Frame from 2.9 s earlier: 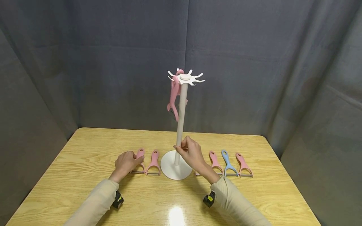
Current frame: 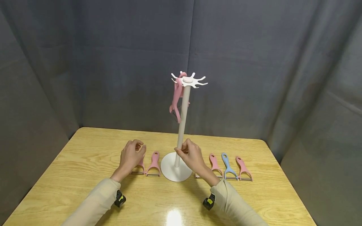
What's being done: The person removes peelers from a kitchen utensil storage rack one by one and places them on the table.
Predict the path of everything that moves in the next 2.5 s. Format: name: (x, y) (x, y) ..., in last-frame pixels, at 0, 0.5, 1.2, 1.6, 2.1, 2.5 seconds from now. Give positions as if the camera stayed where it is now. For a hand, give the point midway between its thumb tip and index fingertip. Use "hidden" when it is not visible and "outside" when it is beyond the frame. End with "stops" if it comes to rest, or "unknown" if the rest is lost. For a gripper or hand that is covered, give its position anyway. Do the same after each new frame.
left hand: (148, 143) (148, 142) (152, 139) (151, 133) (154, 128) (156, 125)

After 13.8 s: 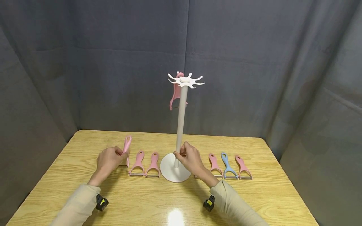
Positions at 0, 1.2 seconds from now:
pink peeler: (126, 151) (127, 160)
left hand: (129, 152) (129, 160)
right hand: (178, 151) (178, 137)

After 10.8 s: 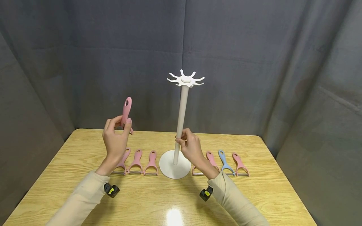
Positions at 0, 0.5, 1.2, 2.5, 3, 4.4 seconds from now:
pink peeler: (125, 117) (117, 123) (105, 132) (104, 150) (102, 155) (104, 160)
left hand: (132, 119) (124, 125) (113, 133) (111, 149) (109, 153) (111, 159)

